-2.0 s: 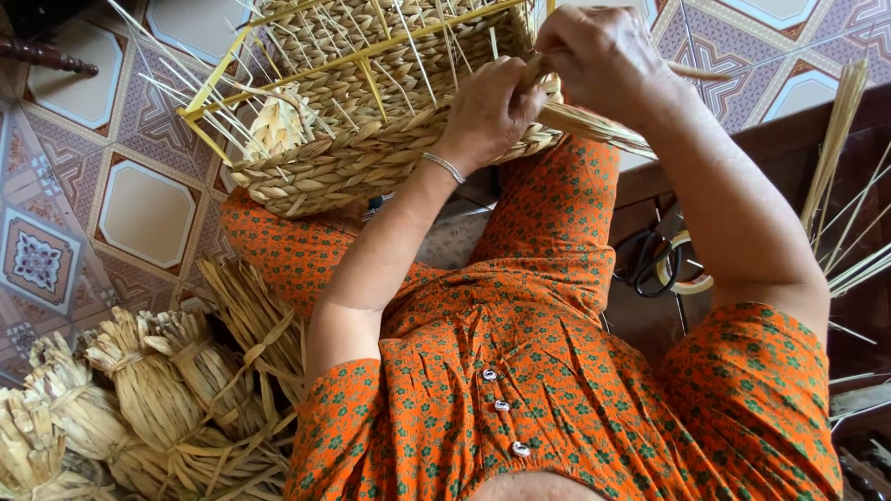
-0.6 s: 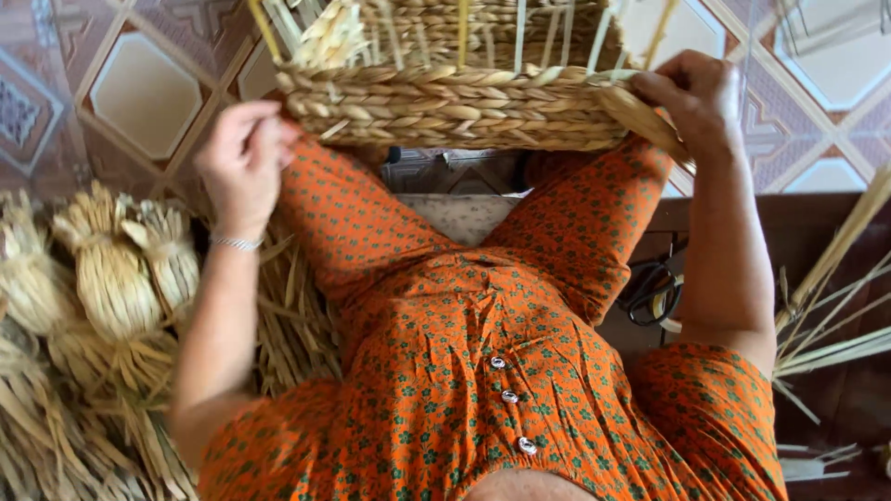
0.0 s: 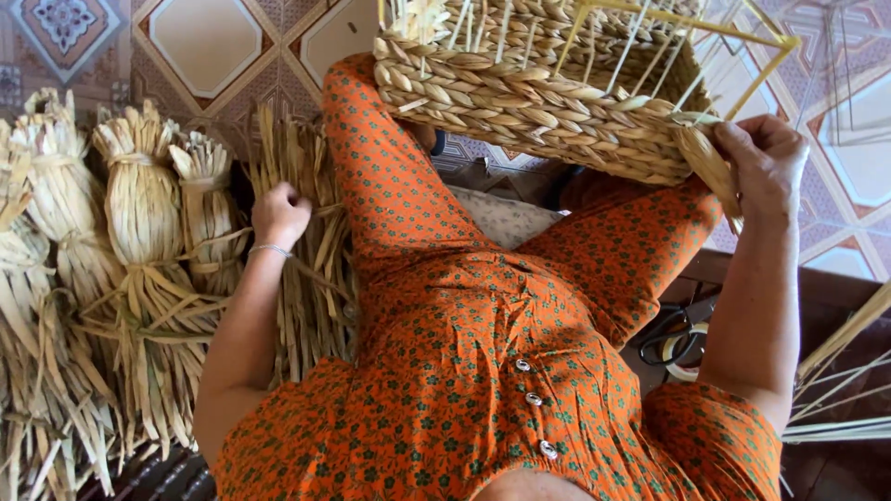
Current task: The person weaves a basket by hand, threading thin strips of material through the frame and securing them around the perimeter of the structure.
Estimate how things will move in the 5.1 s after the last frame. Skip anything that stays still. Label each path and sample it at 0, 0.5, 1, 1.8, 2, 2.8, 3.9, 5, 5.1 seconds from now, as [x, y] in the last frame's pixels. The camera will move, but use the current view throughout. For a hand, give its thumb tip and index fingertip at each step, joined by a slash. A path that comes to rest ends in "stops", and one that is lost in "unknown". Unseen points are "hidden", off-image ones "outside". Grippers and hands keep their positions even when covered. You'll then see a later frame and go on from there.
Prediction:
woven basket with yellow wire frame: [550, 84] [571, 81] [579, 59] [604, 42] [600, 42] [586, 45] [579, 38] [583, 28] [592, 27]
long dried water hyacinth strip: [290, 230] [426, 194] [658, 244] [883, 206] outside [824, 144] [830, 230] [844, 248] [790, 210]
left hand: [303, 202]/[295, 200] [464, 159]/[456, 156] [658, 150]/[663, 136] [710, 116]/[732, 100] [700, 104]/[721, 98] [701, 122]/[742, 99] [717, 103]/[707, 97] [746, 90]/[721, 103] [758, 71]/[728, 86]
right hand: [724, 128]/[726, 134] [751, 142]/[777, 132] outside [735, 118]/[757, 122] [727, 112]/[767, 116] [885, 147]/[888, 154] [773, 94]/[787, 91] [858, 139]/[829, 133] [858, 137]/[835, 132]

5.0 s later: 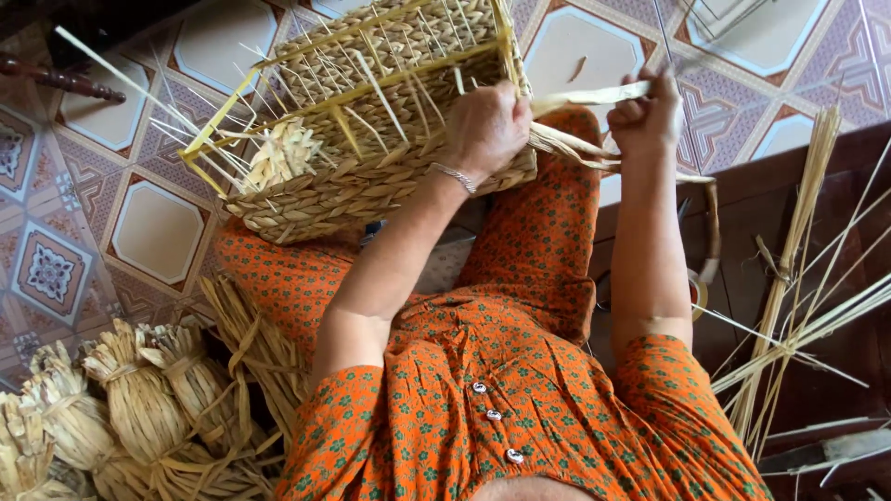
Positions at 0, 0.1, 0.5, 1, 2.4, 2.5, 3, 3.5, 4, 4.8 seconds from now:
woven basket with yellow wire frame: [373, 122] [370, 125] [442, 102] [383, 170] [348, 186] [342, 189] [341, 187] [361, 177] [357, 182] [356, 184]
long dried water hyacinth strip: [682, 177] [612, 174] [488, 243] [456, 281] [496, 202] [481, 188] [494, 173] [499, 227] [526, 245] [453, 266]
left hand: [525, 97]/[515, 116] [512, 87]/[500, 108] [299, 113]/[290, 126] [301, 219]/[299, 218] [334, 218]/[284, 186] [340, 220]/[293, 185] [342, 221]/[325, 206] [332, 217]/[331, 230] [338, 186]/[334, 166] [362, 224]/[343, 205]
right hand: [667, 67]/[642, 74] [666, 65]/[647, 71] [609, 53]/[607, 38] [530, 164]/[523, 162] [372, 203]/[388, 191] [359, 202]/[375, 196] [361, 194]/[374, 191] [361, 202]/[379, 198] [382, 267]/[375, 241] [395, 183]/[414, 186]

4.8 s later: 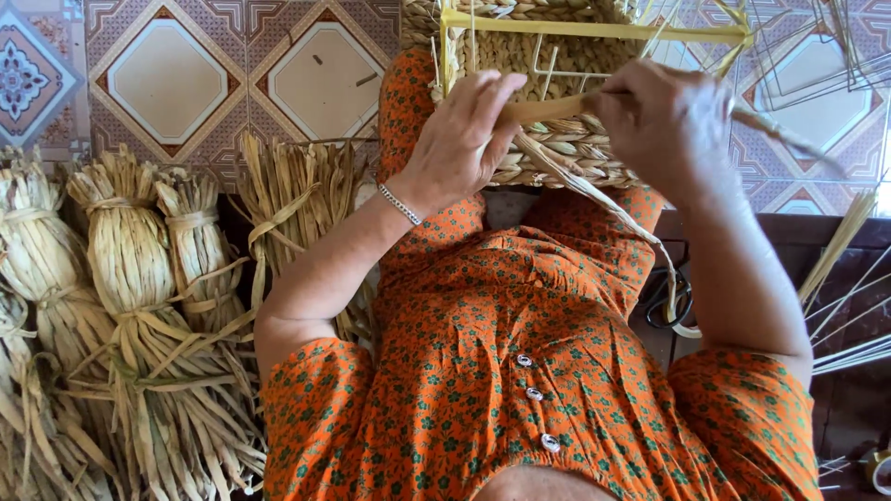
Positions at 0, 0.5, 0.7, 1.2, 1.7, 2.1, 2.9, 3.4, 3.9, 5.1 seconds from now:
woven basket with yellow wire frame: [543, 77] [548, 78] [551, 79] [558, 75] [561, 72] [556, 69] [555, 83] [560, 74] [551, 71] [553, 68]
long dried water hyacinth strip: [606, 202] [677, 143] [618, 132] [644, 130] [725, 136] [694, 144] [687, 147] [643, 123] [709, 165] [746, 169]
left hand: [519, 124]/[514, 95] [503, 123]/[493, 127] [512, 86]/[513, 50] [512, 84]/[520, 72] [536, 155]/[534, 119] [530, 133]/[521, 119] [534, 86]/[536, 71] [538, 132]/[549, 111] [537, 134]/[538, 111] unknown
right hand: [588, 91]/[607, 103] [531, 114]/[565, 114] [551, 128]/[568, 129] [567, 150]/[575, 137] [560, 124]/[559, 112] [553, 110]/[572, 98] [608, 188]/[624, 172] [675, 135]/[685, 127] [556, 136]/[563, 126] [536, 140]/[554, 92]

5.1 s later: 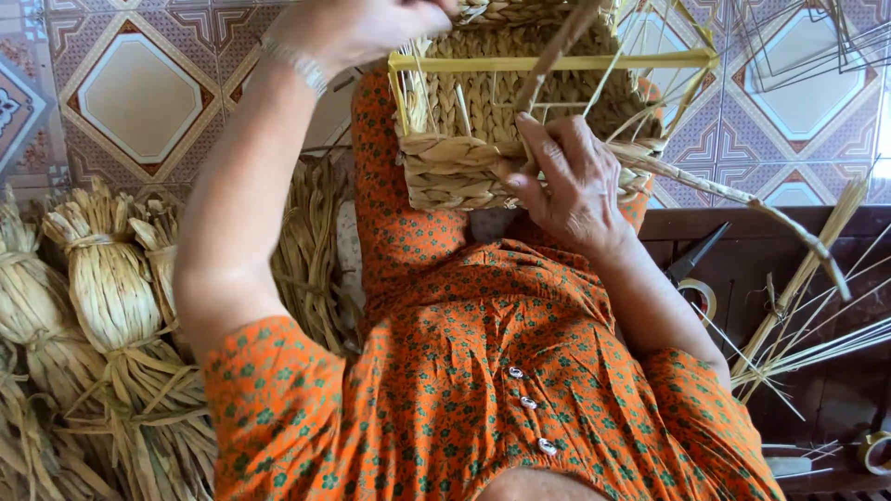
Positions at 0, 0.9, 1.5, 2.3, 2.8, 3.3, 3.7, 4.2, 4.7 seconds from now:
woven basket with yellow wire frame: [522, 97] [511, 92] [524, 100] [518, 84] [508, 76] stops
long dried water hyacinth strip: [710, 188] [704, 178] [689, 197] [709, 247] [631, 190] [614, 232] [607, 212] [746, 210] [618, 107]
right hand: [511, 165]/[524, 121] [517, 166]/[505, 139] [516, 192]/[506, 162] [583, 161]/[585, 147] [514, 38]/[500, 28] [589, 158]/[603, 172] [600, 136]/[619, 139] [606, 164]/[620, 152] [633, 103]/[628, 95]

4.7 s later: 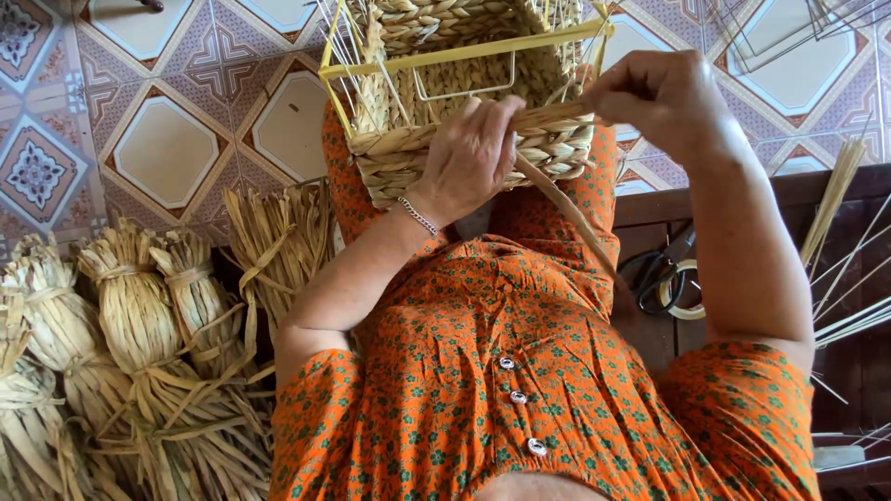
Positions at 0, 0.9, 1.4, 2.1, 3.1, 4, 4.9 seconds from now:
long dried water hyacinth strip: [585, 107] [686, 143] [711, 168] [609, 188] [715, 142] [702, 118] [571, 36]
left hand: [515, 132]/[517, 105] [487, 130]/[496, 131] [513, 102]/[536, 72] [534, 126]/[540, 108] [530, 113]/[549, 87] [541, 108]/[543, 113] [571, 83]/[574, 54]
right hand: [599, 101]/[594, 94] [538, 119]/[568, 115] [580, 172]/[589, 161] [585, 116]/[599, 97] [619, 141]/[641, 132] [585, 105]/[607, 87] [603, 87]/[600, 70]

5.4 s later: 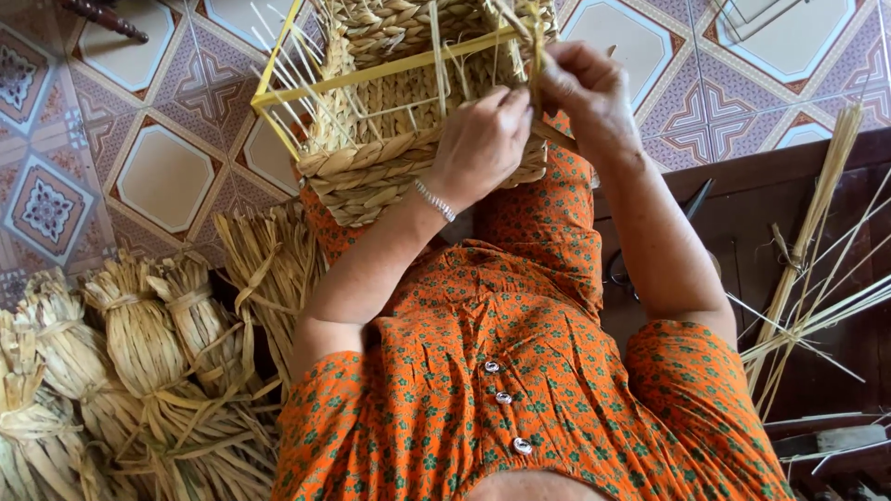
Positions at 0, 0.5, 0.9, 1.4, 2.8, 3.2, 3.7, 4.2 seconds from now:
woven basket with yellow wire frame: [418, 97] [430, 112] [430, 113] [410, 117] [410, 117] [410, 117] [410, 117] [396, 115]
long dried water hyacinth strip: [515, 25] [578, 85] [595, 82] [587, 61] [587, 61] [587, 61] [587, 61] [680, 99]
long dried water hyacinth strip: hidden hidden hidden hidden [233, 304] [277, 279] [696, 40] [724, 182]
left hand: [528, 110]/[528, 93] [269, 238]/[257, 232] [282, 274]/[261, 262] [254, 244]/[253, 250] [233, 323]/[228, 315] [289, 316]/[291, 306] [392, 223]/[392, 205] [480, 121]/[489, 97]
right hand: [546, 71]/[540, 61] [610, 73]/[594, 76] [621, 70]/[602, 73] [624, 82]/[623, 83] [211, 238]/[220, 217] [273, 171]/[256, 157] [700, 49]/[699, 44] [552, 84]/[558, 77]

